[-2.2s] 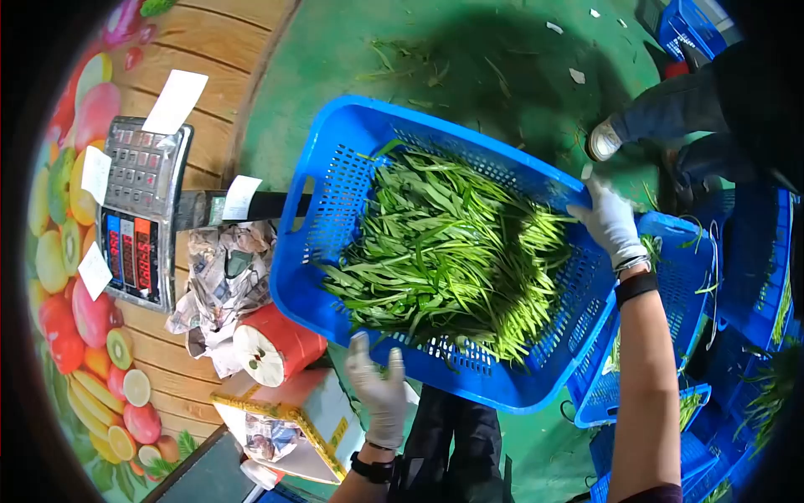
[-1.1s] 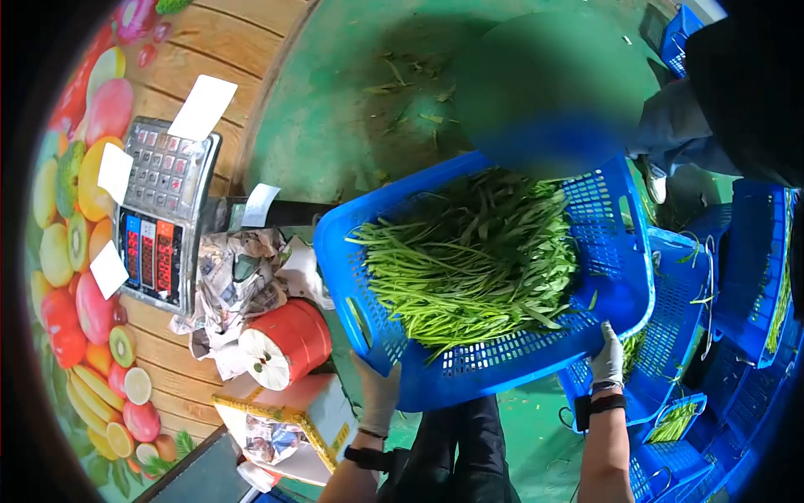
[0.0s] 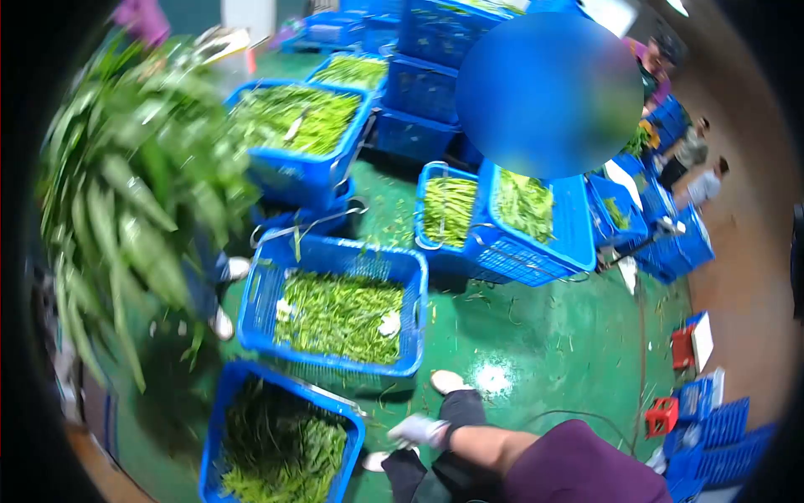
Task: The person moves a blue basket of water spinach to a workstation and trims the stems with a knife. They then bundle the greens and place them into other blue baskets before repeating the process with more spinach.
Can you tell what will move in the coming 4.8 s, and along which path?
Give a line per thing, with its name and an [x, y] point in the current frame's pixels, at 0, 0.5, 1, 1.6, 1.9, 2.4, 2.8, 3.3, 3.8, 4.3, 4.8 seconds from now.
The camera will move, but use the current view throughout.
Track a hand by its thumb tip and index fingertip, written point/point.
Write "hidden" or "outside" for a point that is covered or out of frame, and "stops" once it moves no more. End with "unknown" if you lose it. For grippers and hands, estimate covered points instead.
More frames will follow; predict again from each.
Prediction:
wooden-handled knife: hidden hidden [499, 161] [499, 161] [499, 161] [499, 161] [499, 161] [499, 161] [507, 165] [515, 157] [570, 168]

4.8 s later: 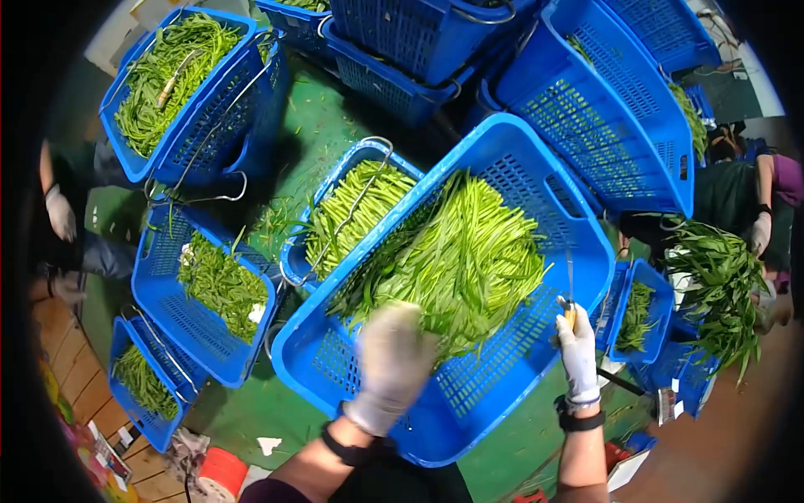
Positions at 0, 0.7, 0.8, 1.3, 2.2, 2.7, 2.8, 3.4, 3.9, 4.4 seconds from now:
wooden-handled knife: [569, 302] [510, 206] [503, 204] [525, 224] [497, 221] [534, 268] [535, 259] [521, 259] [538, 267] [540, 278]
left hand: [432, 337]/[416, 309] [491, 219]/[458, 198] [493, 228]/[461, 200] [484, 223]/[456, 202] [490, 261]/[475, 220] [487, 259]/[468, 218] [489, 258]/[473, 218] [489, 233]/[477, 214] [528, 300]/[535, 297] [533, 291]/[528, 287]
right hand: [556, 319]/[558, 306] [513, 214]/[516, 205] [506, 209]/[511, 203] [524, 226]/[530, 226] [498, 219]/[506, 222] [533, 264]/[540, 268] [533, 257]/[541, 262] [521, 257]/[527, 262] [537, 268]/[545, 269] [539, 282]/[546, 280]

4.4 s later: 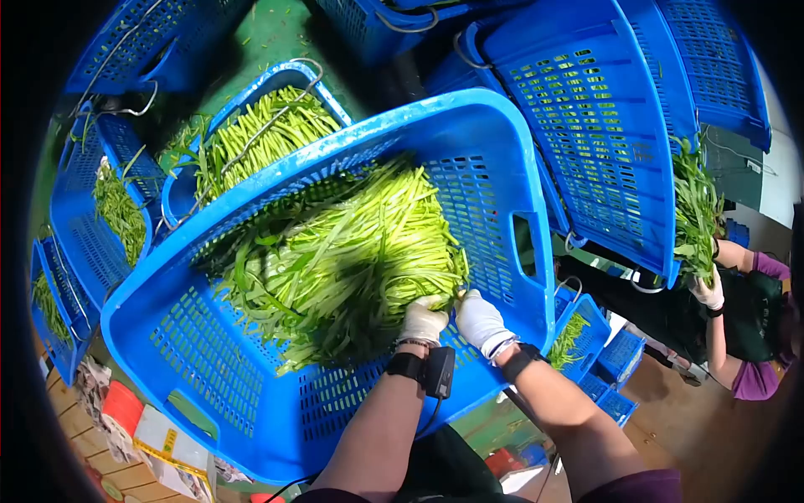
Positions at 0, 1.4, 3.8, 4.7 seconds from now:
wooden-handled knife: [461, 293] [471, 306] [458, 302] [460, 298]
left hand: [446, 308]/[442, 299] [428, 285]/[441, 288] [408, 278]/[424, 267] [405, 270]/[417, 258]
right hand: [456, 302]/[467, 300] [463, 316]/[476, 318] [451, 303]/[457, 313] [449, 307]/[455, 312]

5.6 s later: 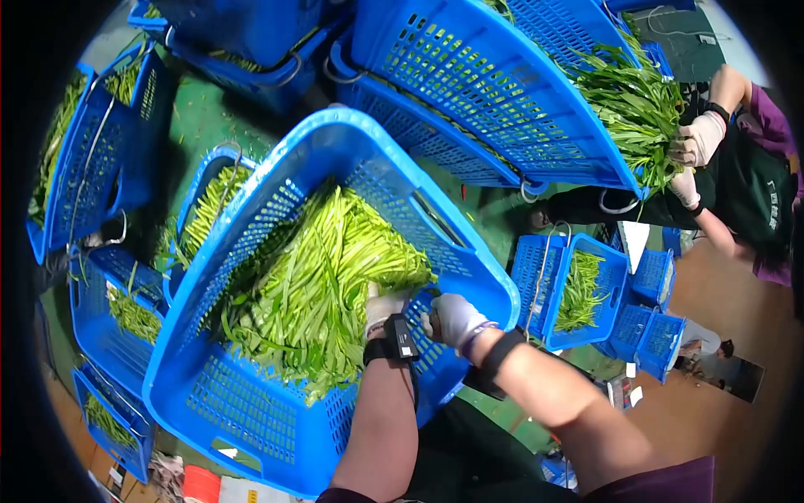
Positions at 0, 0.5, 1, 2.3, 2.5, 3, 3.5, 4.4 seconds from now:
wooden-handled knife: [430, 297] [423, 282] [438, 317] hidden hidden hidden hidden hidden
bunch of water spinach: hidden hidden hidden [313, 240] [311, 239] [313, 254] [260, 276] hidden
left hand: [400, 281]/[395, 273] [377, 279]/[403, 278] [386, 286]/[407, 282] [344, 242]/[313, 207] [337, 243]/[316, 223] [328, 272]/[303, 241] [294, 284]/[262, 253] unknown
right hand: [430, 307]/[430, 317] [423, 276]/[423, 276] [444, 308]/[432, 314] [366, 264]/[364, 255] [360, 264]/[361, 256] [314, 263]/[326, 223] [284, 274]/[290, 226] outside

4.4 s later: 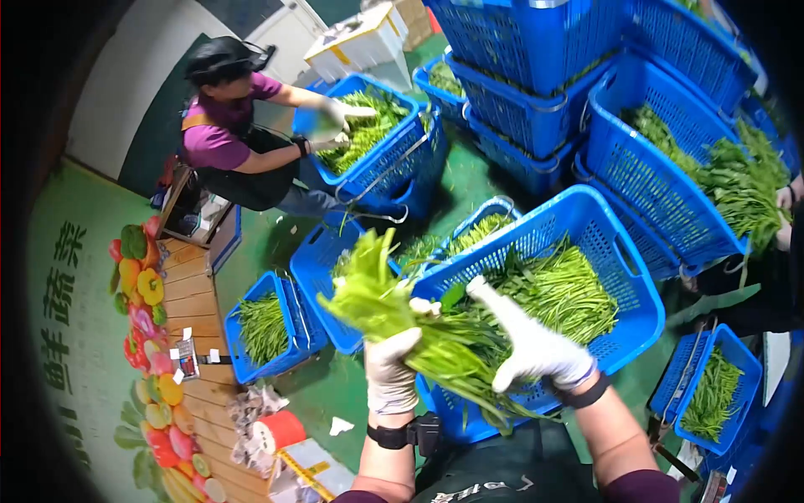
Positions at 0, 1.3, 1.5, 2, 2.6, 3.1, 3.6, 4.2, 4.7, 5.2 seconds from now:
bunch of water spinach: [421, 333] [226, 367] [205, 357] [198, 348] [194, 333] [194, 339] [186, 344] [202, 360] [196, 367] [208, 364]
left hand: [410, 333]/[404, 291] [244, 418]/[245, 386] [203, 400]/[204, 368] [191, 384]/[200, 368] [185, 374]/[196, 356] [185, 379]/[198, 359] [189, 388]/[199, 370] [195, 402]/[204, 384] [193, 404]/[202, 387] [207, 400]/[202, 377]
right hand: [487, 384]/[480, 286] [216, 382]/[232, 348] [201, 327]/[211, 314] [265, 285]/[267, 287] [235, 261]/[247, 262] [229, 291]/[235, 292] [177, 319]/[190, 306] [251, 265]/[258, 261] [218, 295]/[226, 290] [229, 289]/[235, 296]

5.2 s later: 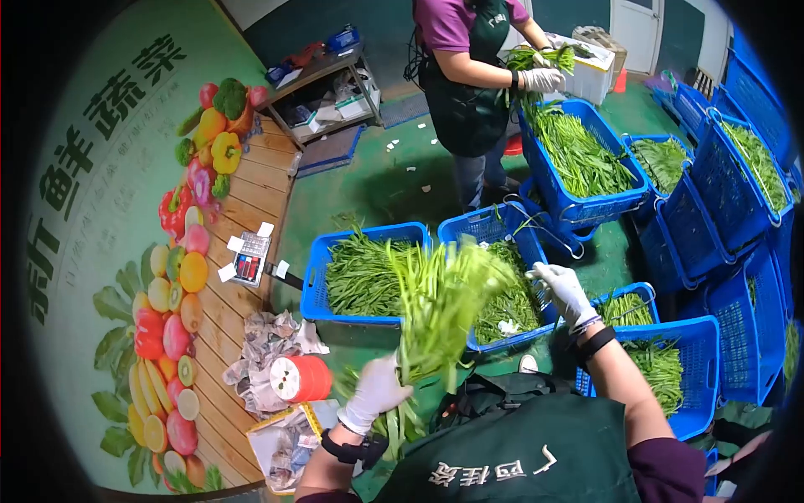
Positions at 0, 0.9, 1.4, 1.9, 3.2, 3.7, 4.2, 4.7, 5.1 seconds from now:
bunch of water spinach: [430, 333] [431, 318] [446, 299] [442, 268] [362, 256] [384, 268] hidden hidden hidden
left hand: [406, 384]/[412, 349] [422, 316]/[475, 299] [443, 294]/[500, 286] [453, 268]/[499, 256] [380, 273]/[385, 271] [441, 259]/[447, 264] [468, 269]/[461, 263] [675, 363]/[671, 348] [663, 367]/[662, 356]
right hand: [538, 266]/[534, 275] [521, 275]/[520, 273] [495, 287]/[497, 285] [522, 290]/[473, 246] [371, 266]/[379, 272] [481, 296]/[483, 301] [647, 388]/[638, 395] [661, 388]/[657, 393] [658, 380]/[657, 388]

